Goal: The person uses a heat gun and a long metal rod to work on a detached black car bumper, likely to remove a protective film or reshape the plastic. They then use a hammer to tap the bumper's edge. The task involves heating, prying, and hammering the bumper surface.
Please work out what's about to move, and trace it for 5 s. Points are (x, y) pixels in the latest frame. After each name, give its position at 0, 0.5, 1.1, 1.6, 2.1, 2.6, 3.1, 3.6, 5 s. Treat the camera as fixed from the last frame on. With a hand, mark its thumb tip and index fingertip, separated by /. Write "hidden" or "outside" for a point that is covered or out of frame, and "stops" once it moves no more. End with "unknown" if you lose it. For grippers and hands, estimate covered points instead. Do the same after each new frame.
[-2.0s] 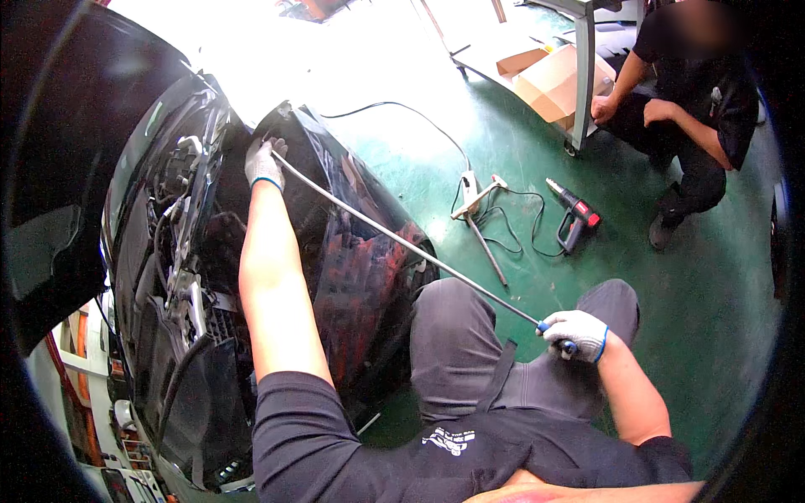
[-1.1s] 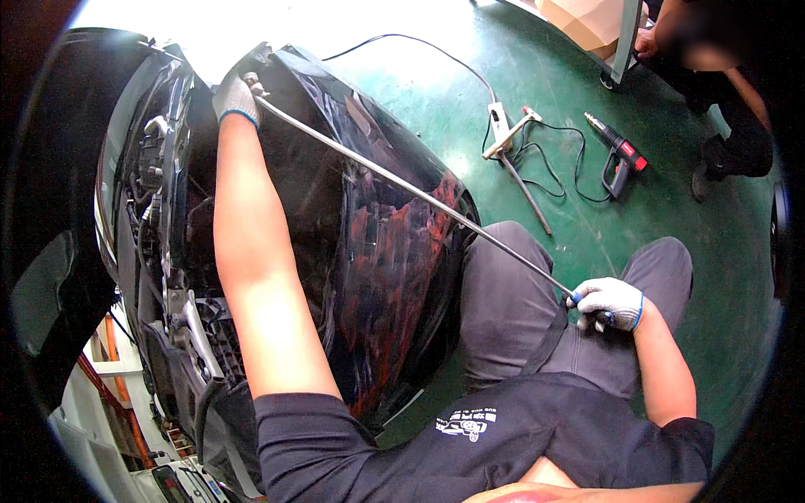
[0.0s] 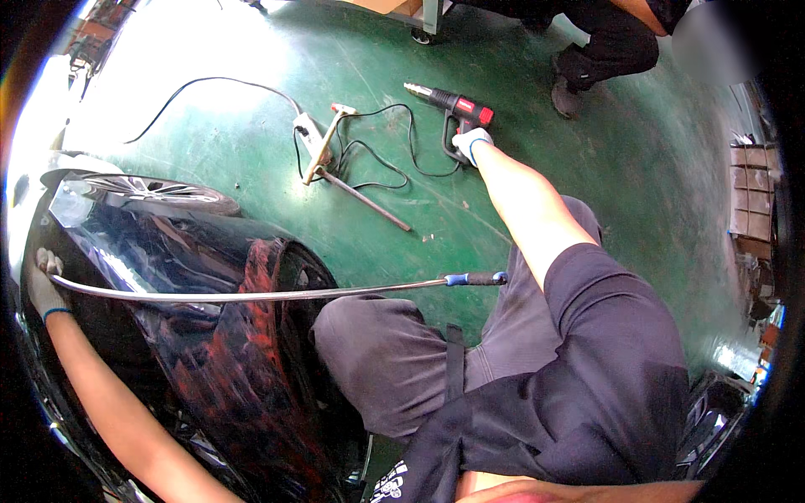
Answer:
long metal rod with blue-black T-handle: (277, 296) (238, 248) (224, 215) (233, 214) (231, 218) (228, 205) (222, 172) (217, 197) (218, 200)
black and red heat gun: (459, 109) (359, 37) (104, 18) hidden hidden hidden hidden hidden hidden
left hand: (37, 247)/(41, 266) (39, 219)/(46, 225) (44, 202)/(53, 210) (45, 211)/(55, 215) (46, 214)/(54, 223) (45, 216)/(54, 214) (63, 241)/(77, 230) (77, 248)/(76, 237) (76, 248)/(74, 237)
right hand: (452, 140)/(466, 144) (395, 70)/(404, 78) (126, 30)/outside (87, 40)/outside (93, 44)/(125, 6) unknown

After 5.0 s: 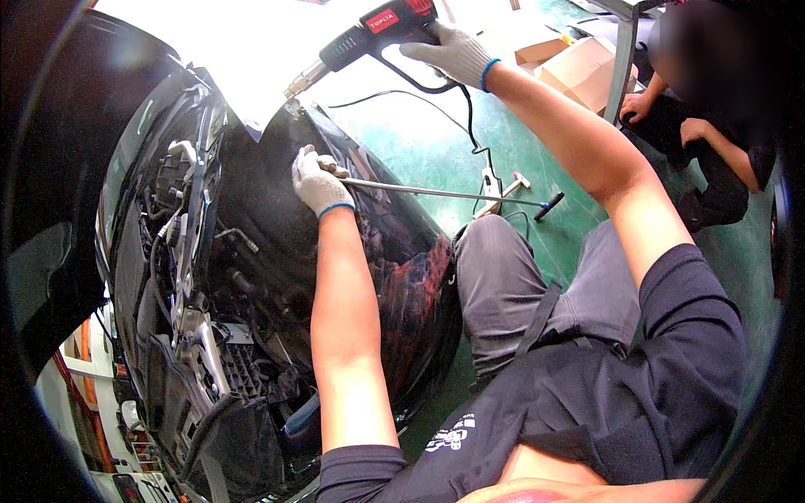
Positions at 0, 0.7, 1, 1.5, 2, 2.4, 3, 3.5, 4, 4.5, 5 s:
black and red heat gun: (377, 29) (383, 30) (387, 31) (394, 29) (398, 23) (386, 27) (384, 24) (387, 21) (387, 20) (375, 23) (377, 26)
right hand: (402, 53)/(417, 42) (406, 50)/(424, 39) (414, 51)/(431, 52) (417, 45)/(433, 44) (420, 38)/(437, 38) (418, 42)/(428, 42) (409, 42)/(428, 37) (408, 42)/(427, 29) (400, 38)/(417, 18) (395, 44)/(414, 31) (403, 49)/(422, 39)

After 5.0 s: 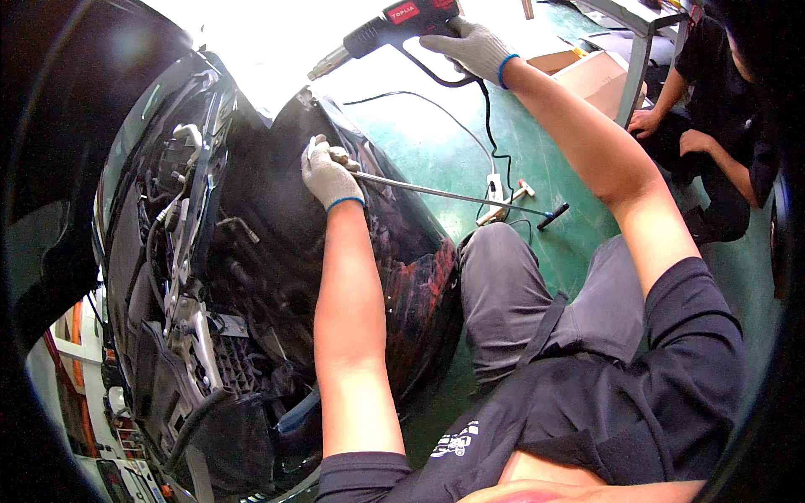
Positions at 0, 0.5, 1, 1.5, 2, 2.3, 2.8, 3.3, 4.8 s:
black and red heat gun: (398, 23) (392, 24) (397, 25) (413, 20) (409, 22) (416, 23) (413, 22) (398, 27) (418, 13)
right hand: (423, 47)/(441, 40) (420, 46)/(431, 40) (421, 48)/(434, 38) (429, 38)/(444, 20) (426, 42)/(443, 30) (430, 43)/(447, 23) (438, 38)/(454, 25) (429, 44)/(444, 39) (438, 31)/(445, 20)

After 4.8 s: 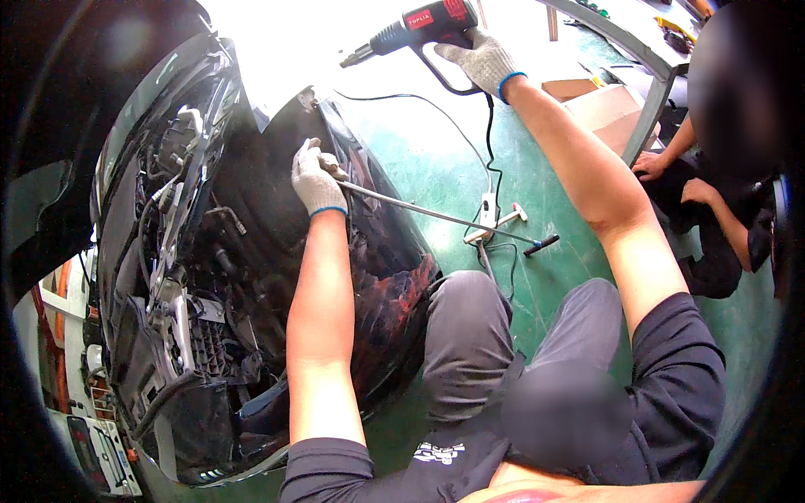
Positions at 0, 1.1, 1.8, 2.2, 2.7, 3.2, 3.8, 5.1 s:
long metal rod with blue-black T-handle: (434, 213) (455, 220) (414, 252) (421, 269) (469, 232) (418, 265) (407, 272) (398, 270)
black and red heat gun: (418, 29) (598, 221) (598, 322) (584, 329) stops
left hand: (312, 147)/(317, 140) (303, 140)/(311, 132) (263, 90)/(280, 68) (286, 94)/(282, 95) (278, 112)/(305, 105) (270, 108)/(278, 108) (285, 100)/(287, 97) (284, 97)/(285, 97)
right hand: (438, 49)/(450, 36) (592, 224)/(590, 230) (589, 319)/(582, 325) (536, 327)/(547, 329) (628, 317)/(625, 310) (564, 384)/(555, 376) (521, 401)/(518, 398) (507, 395)/(508, 398)

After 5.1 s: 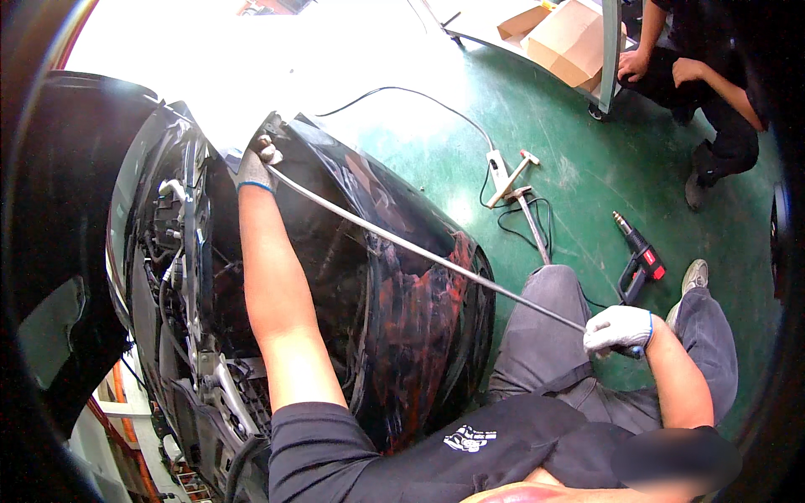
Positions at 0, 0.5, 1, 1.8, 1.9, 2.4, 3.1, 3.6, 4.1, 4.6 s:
long metal rod with blue-black T-handle: (435, 258) (451, 223) (430, 228) (442, 219) (432, 225) (424, 237) (431, 219) (434, 218) (446, 202) (441, 205)
right hand: (588, 348)/(589, 350) (615, 291)/(615, 294) (583, 291)/(584, 295) (612, 280)/(606, 289) (595, 308)/(591, 311) (583, 324)/(581, 323) (587, 286)/(585, 281) (592, 285)/(590, 277) (613, 261)/(609, 256) (599, 263)/(598, 253)

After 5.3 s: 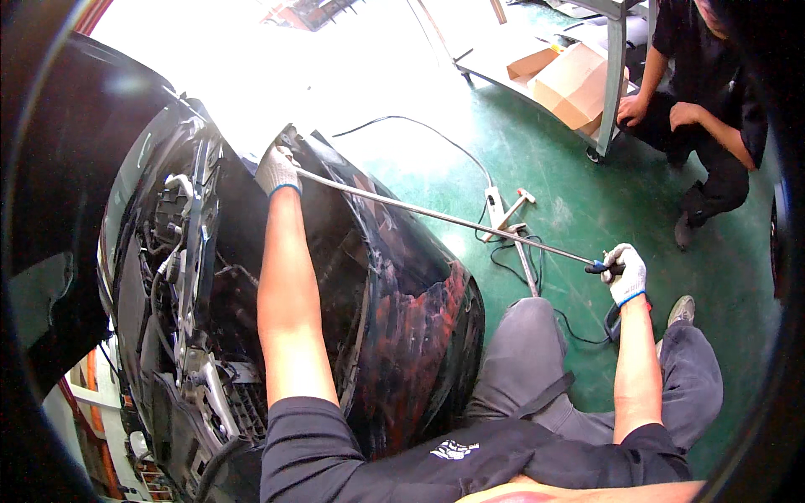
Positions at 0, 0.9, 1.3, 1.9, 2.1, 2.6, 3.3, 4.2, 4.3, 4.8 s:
long metal rod with blue-black T-handle: (448, 218) (444, 223) (442, 224) (443, 221) (444, 219) (443, 218) (449, 219) (444, 259) (449, 254) (438, 275)
left hand: (272, 135)/(277, 139) (276, 135)/(280, 140) (268, 131)/(272, 142) (274, 138)/(279, 142) (275, 134)/(279, 139) (270, 134)/(276, 139) (272, 131)/(276, 141) (272, 135)/(275, 145) (270, 136)/(274, 145) (269, 139)/(268, 156)
right hand: (620, 257)/(619, 254) (614, 265)/(614, 263) (606, 263)/(601, 264) (608, 256)/(602, 260) (610, 255)/(604, 260) (614, 254)/(608, 260) (620, 251)/(612, 259) (608, 330)/(591, 323) (612, 317)/(597, 315) (583, 360)/(586, 351)

